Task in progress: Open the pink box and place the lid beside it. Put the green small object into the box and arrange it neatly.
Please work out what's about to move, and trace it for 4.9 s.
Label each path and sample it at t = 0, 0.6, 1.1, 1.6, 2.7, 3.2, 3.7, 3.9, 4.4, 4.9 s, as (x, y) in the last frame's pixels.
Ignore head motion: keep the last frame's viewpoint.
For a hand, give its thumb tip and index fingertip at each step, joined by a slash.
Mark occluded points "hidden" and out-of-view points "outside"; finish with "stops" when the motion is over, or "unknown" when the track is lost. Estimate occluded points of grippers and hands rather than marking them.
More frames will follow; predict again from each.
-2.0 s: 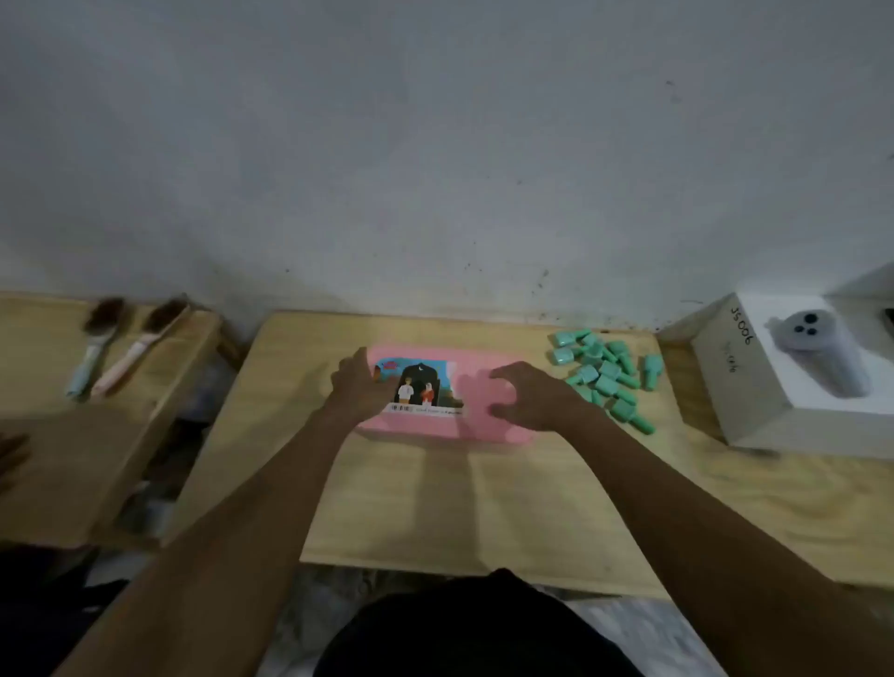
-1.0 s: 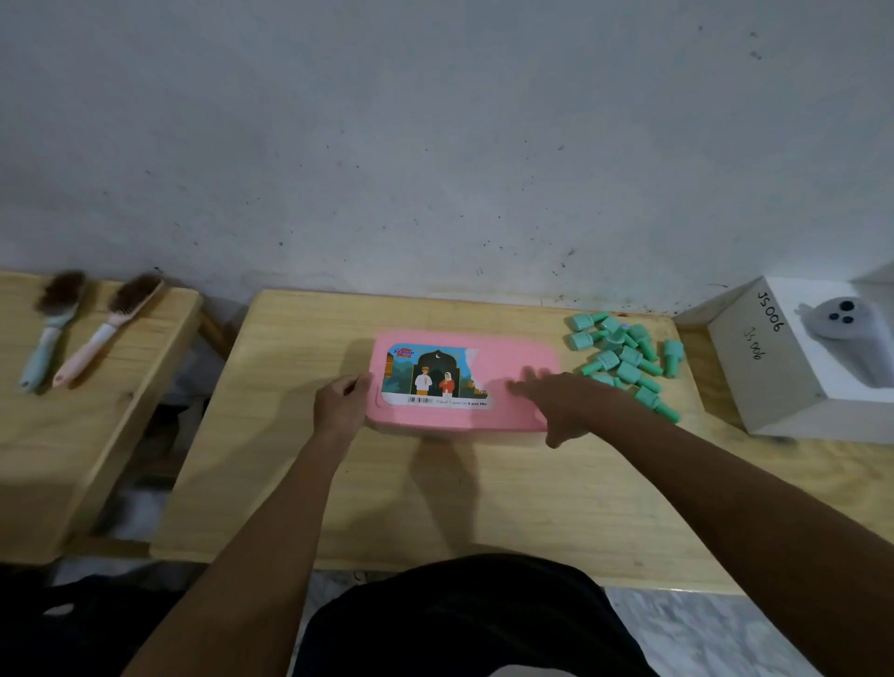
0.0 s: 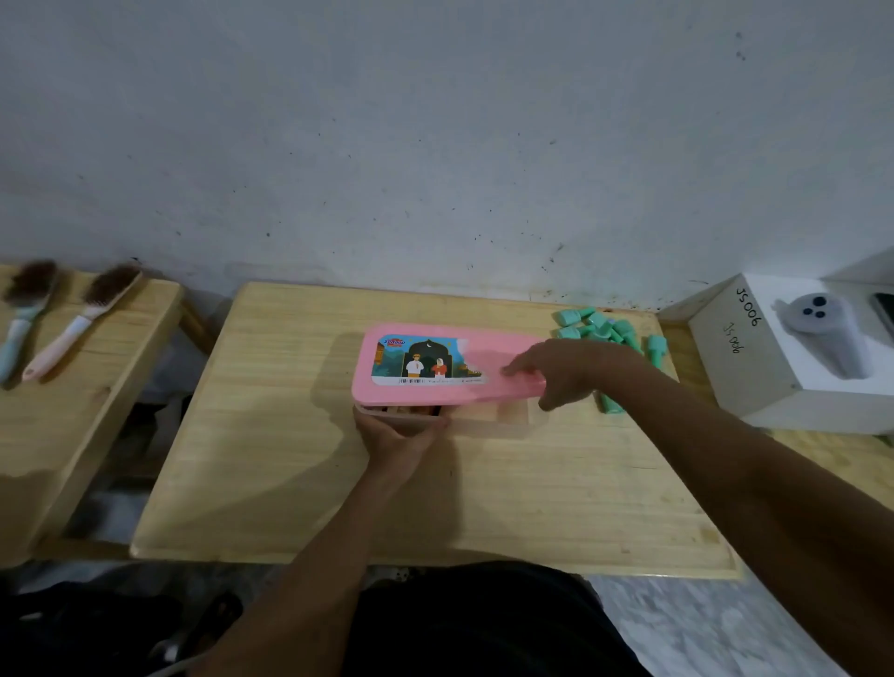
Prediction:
pink box lid: (450, 366) (423, 303) (313, 335) (319, 405) (303, 407) stops
small green bottle: hidden (584, 376) (584, 376) (584, 376) (584, 376) (586, 377) (598, 353) (586, 324) (492, 331) (494, 344)
small green bottle: (640, 396) (640, 396) (640, 396) (640, 396) (640, 396) (642, 392) (660, 385) (645, 366) (535, 342) (524, 349)
left hand: (449, 424)/(378, 394) (339, 332)/(360, 345) (264, 334)/(275, 335) (294, 374)/(267, 371) (565, 355)/(569, 356) (565, 379)/(563, 373) (591, 345)/(581, 347) (575, 317)/(571, 318) (491, 320)/(487, 322) (502, 341)/(496, 348)
right hand: (542, 402)/(501, 363) (452, 323)/(442, 302) (408, 392)/(404, 363) (439, 391)/(445, 377) (622, 411)/(620, 400) (652, 400)/(647, 399) (665, 383)/(664, 382) (655, 362)/(654, 355) (538, 343)/(539, 334) (529, 360)/(532, 351)

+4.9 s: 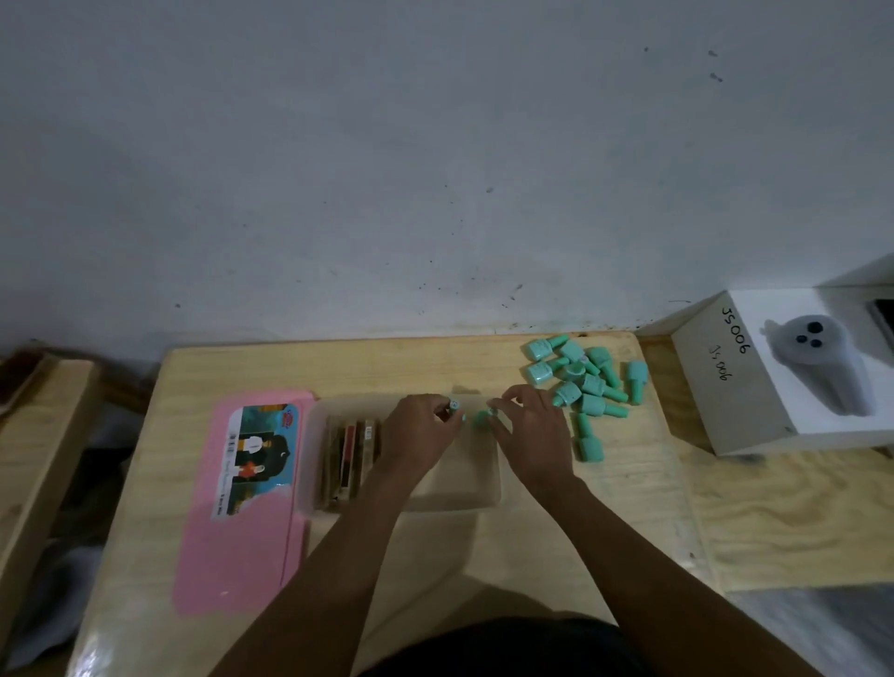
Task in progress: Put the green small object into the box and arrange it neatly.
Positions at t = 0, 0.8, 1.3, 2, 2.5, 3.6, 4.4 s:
small green bottle: (574, 371) (574, 371) (562, 364) (577, 374) (476, 414) (470, 424) (471, 430)
small green bottle: (588, 442) (588, 442) (587, 441) (594, 423) (515, 430) (488, 423) (492, 427)
left hand: (460, 407)/(455, 412) (477, 406)/(460, 395) (582, 369)/(565, 348) (588, 368)/(578, 360) (480, 410)/(477, 403) (475, 427)/(475, 419) (490, 420)/(476, 403)
right hand: (494, 418)/(497, 405) (550, 410)/(554, 395) (586, 417)/(593, 426) (613, 405)/(598, 403) (527, 415)/(521, 402) (500, 434)/(502, 420) (535, 431)/(536, 412)

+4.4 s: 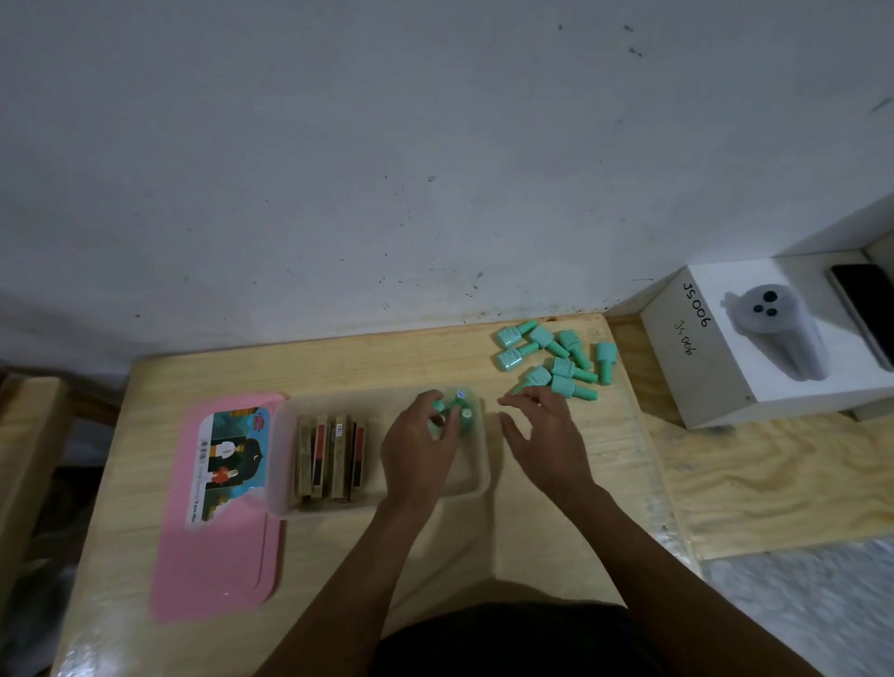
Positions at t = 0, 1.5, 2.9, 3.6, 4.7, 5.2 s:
small green bottle: (535, 378) (521, 375) (434, 432) (434, 429) hidden hidden
small green bottle: (570, 388) (560, 380) (459, 427) (459, 427) hidden hidden
left hand: (455, 409)/(441, 393) (515, 363)/(513, 358) (439, 435)/(439, 417) (440, 434)/(437, 415) (531, 356)/(514, 343) (522, 367)/(520, 353)
right hand: (503, 416)/(503, 398) (592, 378)/(585, 378) (470, 434)/(477, 428) (465, 436)/(472, 421) (581, 375)/(588, 359) (572, 383)/(576, 377)

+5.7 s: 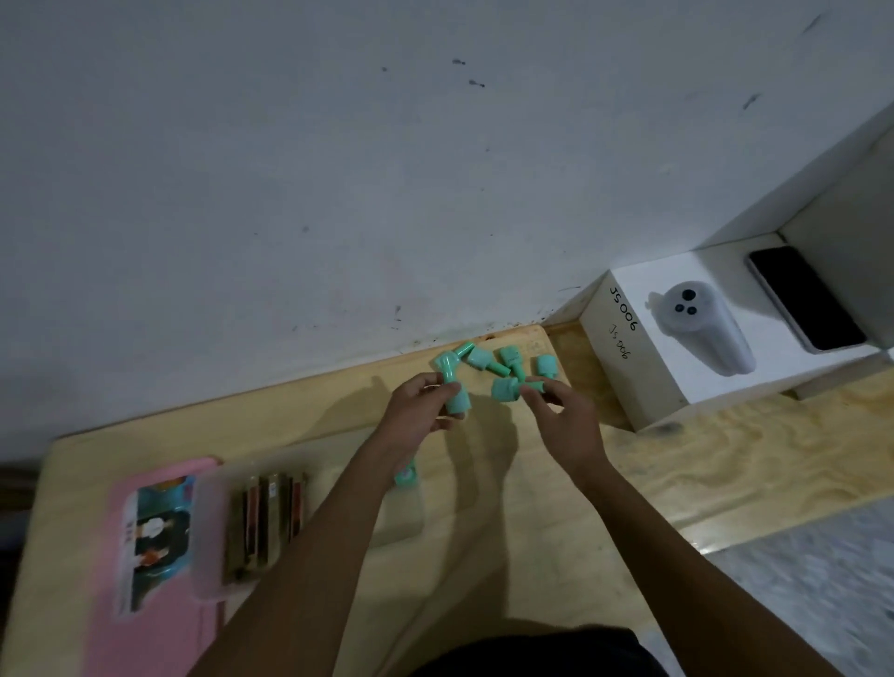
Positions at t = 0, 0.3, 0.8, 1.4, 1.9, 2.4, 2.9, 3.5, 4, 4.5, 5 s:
small green bottle: (454, 392) (420, 411) (359, 474) (370, 505) (373, 497) (375, 499) hidden hidden (374, 500) stops
small green bottle: (513, 389) (485, 407) (409, 486) (405, 496) stops
small green bottle: (450, 359) (450, 359) (450, 359) (450, 359) (450, 359) (450, 359) (450, 359) (459, 352) (447, 361) (404, 415) (347, 495)
small green bottle: (485, 360) (485, 360) (485, 360) (485, 360) (485, 360) (485, 360) (485, 360) (482, 359) (485, 373) (471, 410) (400, 516)
left hand: (458, 387)/(458, 386) (418, 400)/(424, 400) (359, 465)/(358, 465) (372, 507)/(370, 498) (378, 502)/(374, 489) (384, 505)/(372, 488) (429, 421)/(420, 421) (461, 359)/(451, 336) (453, 371)/(447, 359) (412, 395)/(413, 400) (359, 477)/(349, 470)
right hand: (525, 385)/(527, 377) (502, 392)/(504, 374) (412, 481)/(411, 463) (406, 499)/(405, 480) (406, 495)/(407, 477) (408, 501)/(408, 480) (517, 427)/(516, 415) (493, 359)/(486, 349) (492, 376)/(494, 366) (490, 405)/(486, 413) (398, 516)/(410, 494)

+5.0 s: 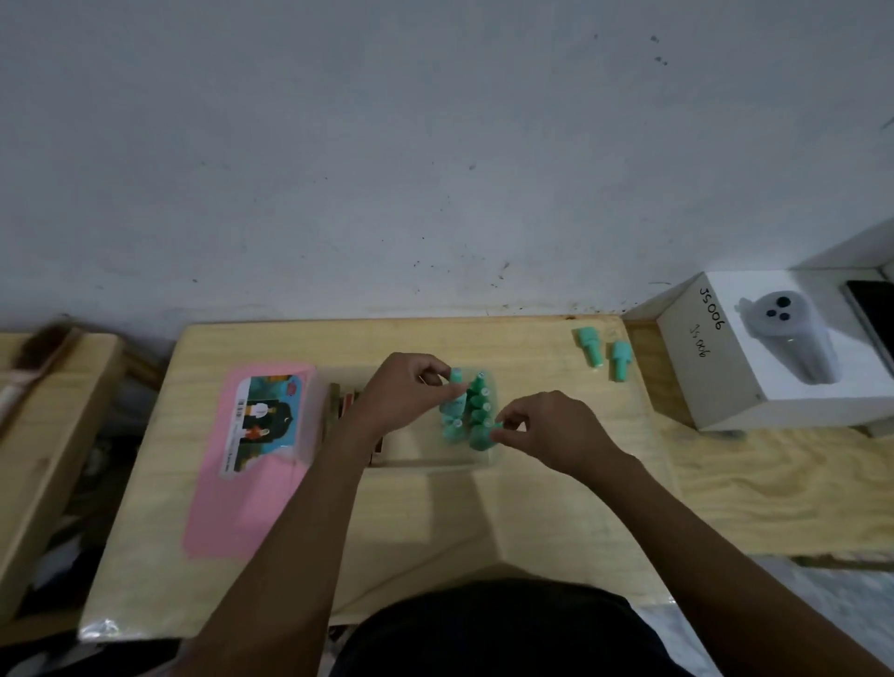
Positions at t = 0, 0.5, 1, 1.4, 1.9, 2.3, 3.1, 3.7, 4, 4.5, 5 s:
small green bottle: (454, 398) (446, 441) (452, 435) stops
small green bottle: (591, 343) (591, 343) (591, 343) (591, 343) (591, 343) (591, 343) (589, 343) (585, 365) (576, 378) (529, 372) (472, 392)
small green bottle: (620, 357) (620, 357) (620, 357) (620, 357) (620, 357) (620, 357) (619, 357) (619, 372) (618, 387) (574, 392) (506, 435)
left hand: (465, 387)/(456, 381) (450, 444)/(443, 436) (460, 444)/(452, 438) (464, 450)/(456, 442) (464, 449)/(455, 437) (514, 380)/(505, 378) (601, 344)/(584, 349) (581, 368)/(571, 365) (571, 363)/(570, 376) (524, 357)/(529, 357) (484, 371)/(488, 368)
right hand: (489, 429)/(497, 418) (486, 434)/(494, 435) (489, 435)/(496, 434) (487, 434)/(492, 432) (489, 432)/(494, 421) (595, 381)/(604, 376) (619, 360)/(629, 363) (631, 380)/(626, 382) (645, 391)/(630, 397) (612, 380)/(594, 410) (531, 412)/(527, 428)

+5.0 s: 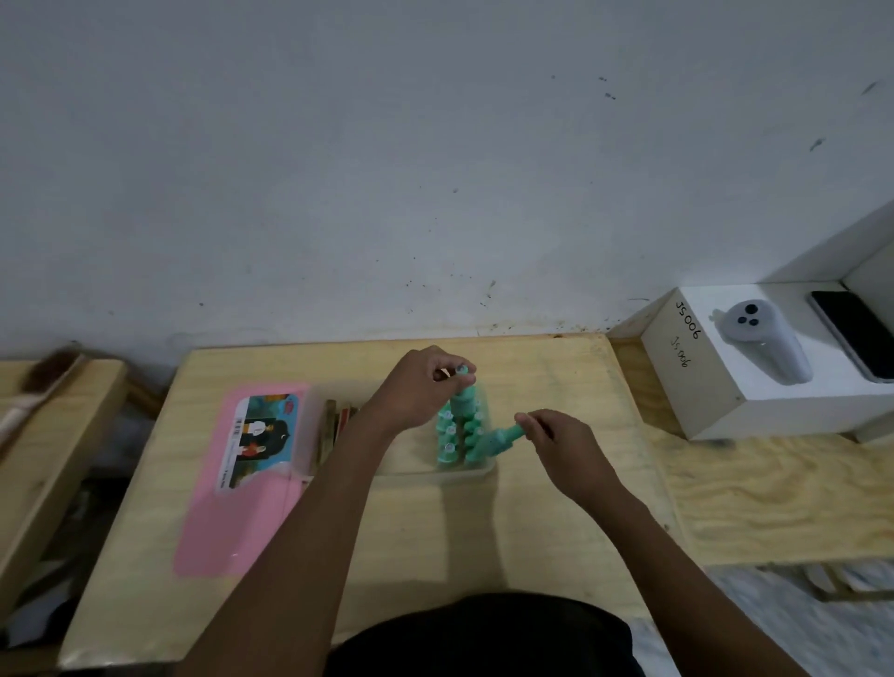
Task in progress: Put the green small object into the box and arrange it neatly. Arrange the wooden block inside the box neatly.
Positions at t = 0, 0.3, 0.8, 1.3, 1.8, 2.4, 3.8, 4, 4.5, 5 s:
bunch of wooden blocks: (337, 429) (337, 429) (337, 429) (337, 429) (337, 429) (337, 429) (337, 441) (343, 441) (350, 437) (356, 457)
small green bottle: (462, 395) (448, 421) (442, 444) (445, 450) (451, 457) (452, 460) (458, 466) (458, 466) (458, 466) hidden
small green bottle: (497, 440) (479, 453) (472, 455) (472, 458) (475, 463) hidden (476, 465) (476, 465) (476, 465) hidden
left hand: (472, 371)/(476, 370) (455, 397)/(456, 386) (447, 433)/(442, 416) (451, 458)/(448, 447) (463, 464)/(455, 453) (465, 465)/(454, 459) (298, 433)/(307, 424) (302, 428)/(307, 422) stops
right hand: (520, 413)/(517, 431) (486, 431)/(496, 442) (483, 446)/(492, 452) (471, 447)/(486, 447) (477, 452)/(484, 452) (481, 452)/(484, 454) (326, 438)/(330, 431) (342, 432)/(348, 426) (336, 438)/(335, 416) (335, 436)/(332, 428)

